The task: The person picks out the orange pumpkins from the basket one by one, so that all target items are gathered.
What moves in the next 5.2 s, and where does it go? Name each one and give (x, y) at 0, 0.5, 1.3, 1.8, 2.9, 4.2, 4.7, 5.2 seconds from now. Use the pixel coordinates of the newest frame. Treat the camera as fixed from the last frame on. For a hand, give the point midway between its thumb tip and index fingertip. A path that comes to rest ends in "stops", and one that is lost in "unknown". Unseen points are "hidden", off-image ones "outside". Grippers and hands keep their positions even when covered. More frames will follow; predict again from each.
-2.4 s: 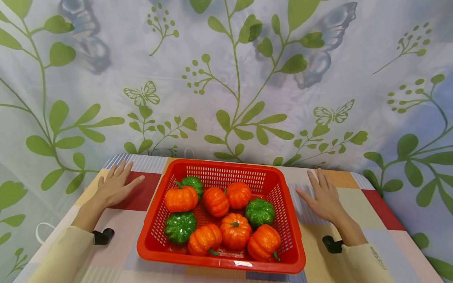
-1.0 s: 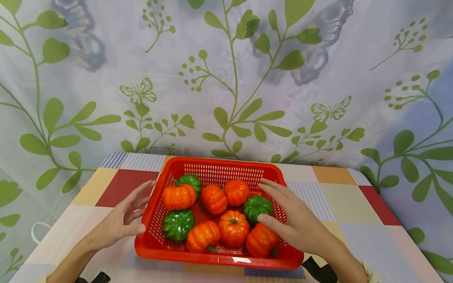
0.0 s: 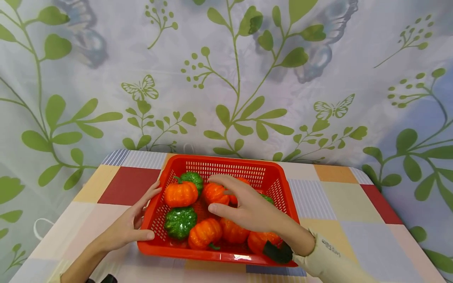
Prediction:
small orange pumpkin: (181, 194) (181, 194) (181, 194) (181, 194) (179, 196) (186, 195) (192, 193) (216, 212)
right hand: (210, 194) (197, 185) (187, 184) (186, 193) (186, 191) (187, 192) (196, 189) (219, 209)

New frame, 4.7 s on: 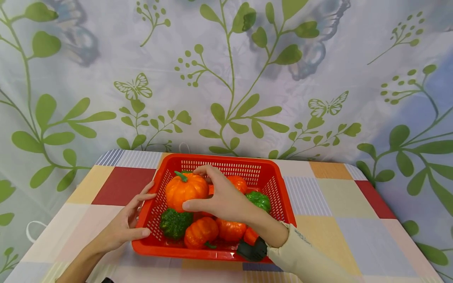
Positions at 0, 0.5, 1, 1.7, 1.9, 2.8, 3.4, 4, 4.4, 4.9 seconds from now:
small orange pumpkin: (187, 193) (211, 211) (252, 219) (288, 219) (298, 214) (307, 199) stops
right hand: (190, 188) (214, 208) (257, 216) (292, 216) (306, 211) (312, 198) stops

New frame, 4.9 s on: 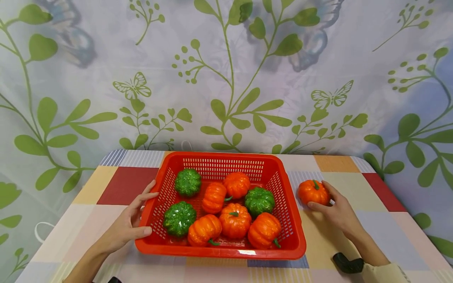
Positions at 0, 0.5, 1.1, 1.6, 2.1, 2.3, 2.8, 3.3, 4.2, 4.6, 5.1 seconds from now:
right hand: (320, 192) (325, 192) (321, 197) (283, 208) (250, 210) (233, 206) (217, 189) (213, 189) (212, 199) (212, 195) (210, 190)

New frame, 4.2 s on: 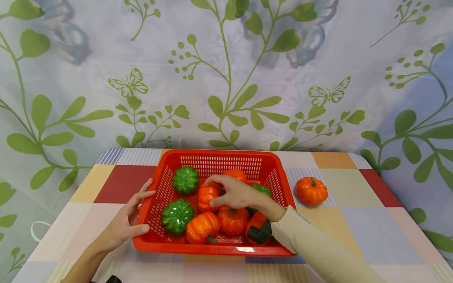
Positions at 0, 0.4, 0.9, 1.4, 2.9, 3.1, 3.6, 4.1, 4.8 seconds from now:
small orange pumpkin: (210, 197) (209, 196) (207, 193) (209, 191) (245, 191) (252, 192) (267, 199) (289, 202) (322, 197)
right hand: (210, 197) (209, 192) (208, 187) (209, 182) (244, 185) (250, 189) (265, 195) (288, 197) (324, 192)

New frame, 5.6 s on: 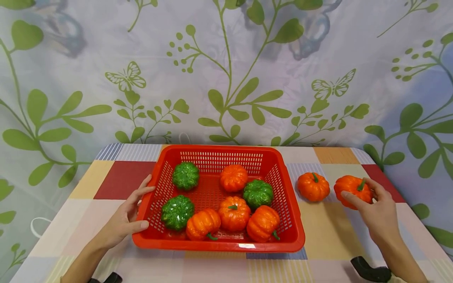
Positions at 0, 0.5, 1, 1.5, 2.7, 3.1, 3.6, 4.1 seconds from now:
small orange pumpkin: (352, 192) (347, 193) (345, 192) stops
right hand: (358, 185) (354, 186) (348, 185) (348, 186) (355, 182) (357, 176) (312, 184) (265, 195)

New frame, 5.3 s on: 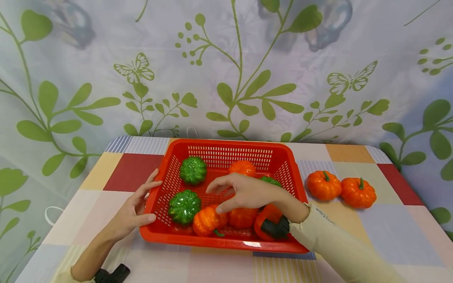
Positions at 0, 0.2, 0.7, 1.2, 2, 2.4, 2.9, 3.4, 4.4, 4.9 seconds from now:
small orange pumpkin: (210, 220) (210, 220) (210, 220) (209, 221) (206, 207) (206, 199) (206, 192) (211, 187) (252, 206) (290, 214)
right hand: (213, 202) (213, 206) (214, 211) (214, 217) (212, 204) (205, 188) (209, 189) (216, 185) (257, 201) (294, 210)

